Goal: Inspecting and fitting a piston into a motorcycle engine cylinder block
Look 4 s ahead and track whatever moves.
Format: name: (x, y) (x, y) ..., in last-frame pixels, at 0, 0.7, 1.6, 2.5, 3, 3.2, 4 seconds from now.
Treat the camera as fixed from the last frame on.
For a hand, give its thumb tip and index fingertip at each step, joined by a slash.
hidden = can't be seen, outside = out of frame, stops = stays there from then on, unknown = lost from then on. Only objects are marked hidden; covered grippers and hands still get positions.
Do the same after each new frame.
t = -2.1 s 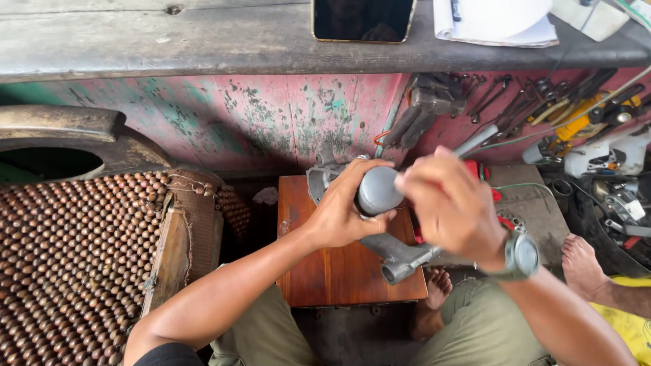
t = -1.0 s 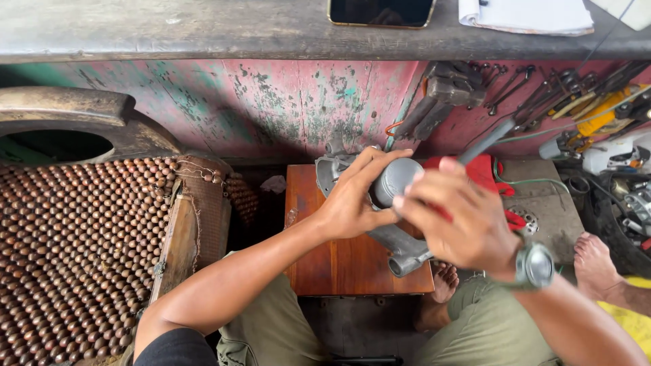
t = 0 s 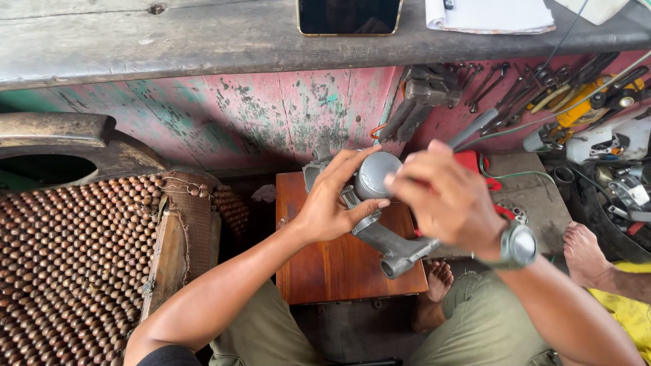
grey metal piston: (377, 176) (377, 174) (379, 181) (379, 187) (383, 188) (382, 184) (377, 189)
small grey-handled brush: (453, 144) (463, 136) (457, 138) (457, 144) (459, 146) (461, 143) (454, 150)
left hand: (386, 204)/(381, 148) (384, 200)/(378, 147) (388, 205)/(386, 154) (386, 207)/(390, 160) (383, 207)/(386, 162) (384, 206)/(387, 159) (385, 208)/(386, 167)
right hand: (410, 182)/(390, 179) (420, 167)/(400, 163) (407, 177)/(392, 173) (409, 177)/(389, 175) (417, 169)/(395, 160) (415, 168)/(393, 163) (402, 191)/(386, 184)

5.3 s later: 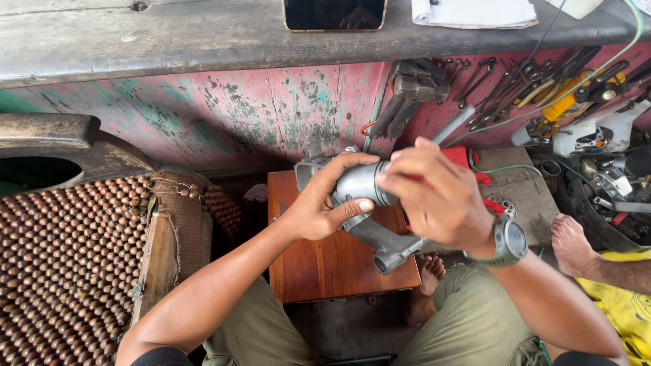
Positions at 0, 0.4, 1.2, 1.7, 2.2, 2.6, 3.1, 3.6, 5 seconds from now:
grey metal piston: (365, 185) (369, 185) (365, 186) (362, 187) (367, 191) (364, 191) (367, 192) (370, 192) (369, 203)
small grey-handled brush: (434, 141) (442, 131) (435, 142) (432, 151) (437, 142) (431, 150) (437, 144) (439, 139) (427, 153)
left hand: (370, 205)/(374, 161) (369, 203)/(376, 163) (363, 197)/(374, 162) (361, 196)/(374, 164) (362, 199)/(375, 166) (363, 202)/(376, 167) (364, 200)/(376, 161) (367, 203)/(381, 164) (374, 223)/(384, 170)
right hand: (399, 182)/(383, 181) (403, 169)/(386, 166) (400, 178)/(386, 174) (391, 201)/(376, 195) (408, 174)/(389, 169) (393, 197)/(380, 193) (399, 180)/(388, 179) (401, 173)/(391, 170) (383, 198)/(374, 203)

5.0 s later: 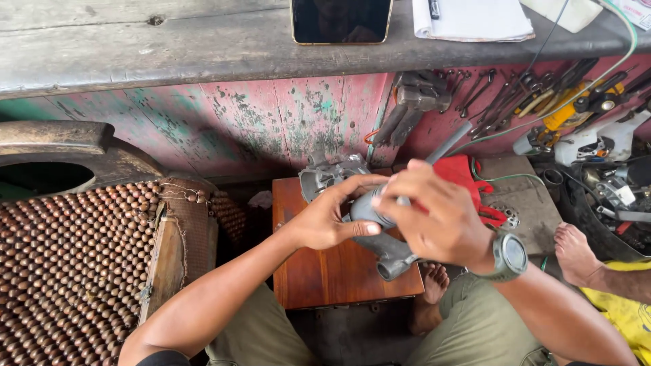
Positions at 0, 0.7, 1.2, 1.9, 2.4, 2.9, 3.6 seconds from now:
small grey-handled brush: (429, 161) (431, 155) (414, 171) (420, 162) (428, 158) (402, 174) (387, 169)
left hand: (378, 229)/(388, 177) (380, 228)/(386, 180) (380, 229)/(386, 178) (380, 227)/(385, 177) (380, 229)/(384, 176) (379, 242)/(392, 189) (374, 244)/(388, 195)
right hand: (387, 204)/(378, 208) (390, 186)/(383, 191) (378, 214)/(370, 217) (389, 199)/(377, 203) (389, 193)/(381, 197) (402, 176)/(394, 164) (393, 171)/(381, 161)

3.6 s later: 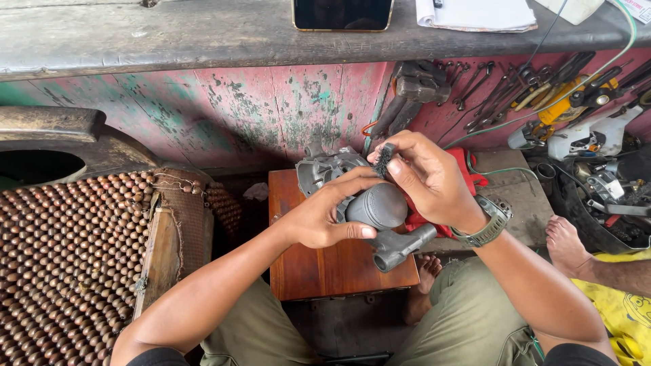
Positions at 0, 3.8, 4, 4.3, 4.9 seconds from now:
grey metal piston: (377, 207) (353, 207) (354, 205) (357, 205) (357, 190)
small grey-handled brush: (389, 159) (358, 149) (358, 149) (361, 154) (412, 159)
left hand: (374, 234)/(389, 185) (351, 233)/(364, 187) (352, 231)/(364, 185) (352, 231)/(366, 185) (354, 210)/(360, 169)

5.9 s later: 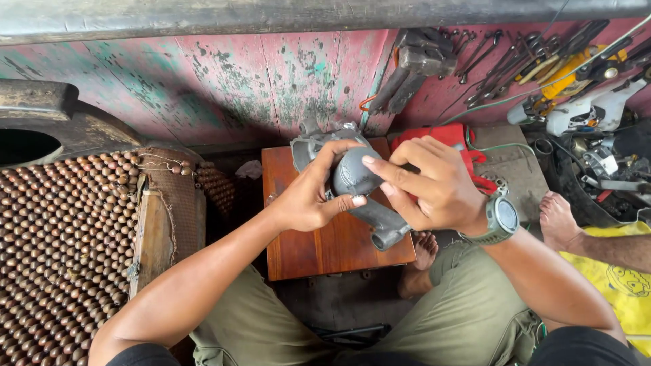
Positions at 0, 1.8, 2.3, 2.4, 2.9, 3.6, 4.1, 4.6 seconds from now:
grey metal piston: (356, 173) (353, 167) (354, 168) (354, 168) (353, 165) (354, 166) (351, 160) (349, 164)
small grey-handled brush: (409, 169) hidden hidden hidden (392, 33) (398, 155) (414, 38) (394, 42)
left hand: (360, 199)/(359, 145) (357, 191)/(351, 125) (362, 192)/(352, 126) (362, 193)/(353, 126) (361, 190)/(350, 125) (360, 189)/(361, 134) (357, 183)/(353, 133) (355, 186)/(353, 134)

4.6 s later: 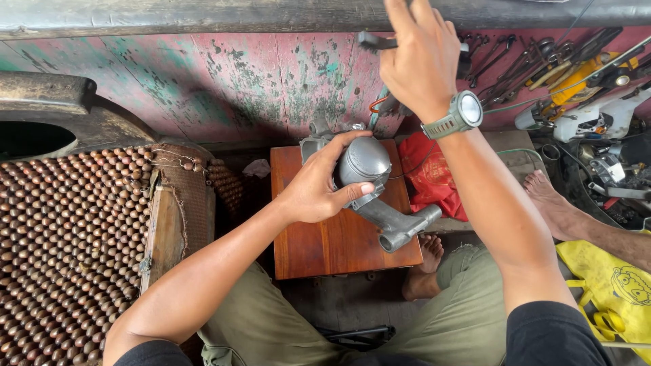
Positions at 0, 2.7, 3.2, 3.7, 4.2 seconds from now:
small grey-handled brush: (411, 44) hidden hidden hidden (418, 164)
left hand: (370, 186)/(368, 134) (370, 194)/(374, 141) (371, 193)/(376, 142) (375, 190)/(377, 138) (378, 192)/(382, 144)

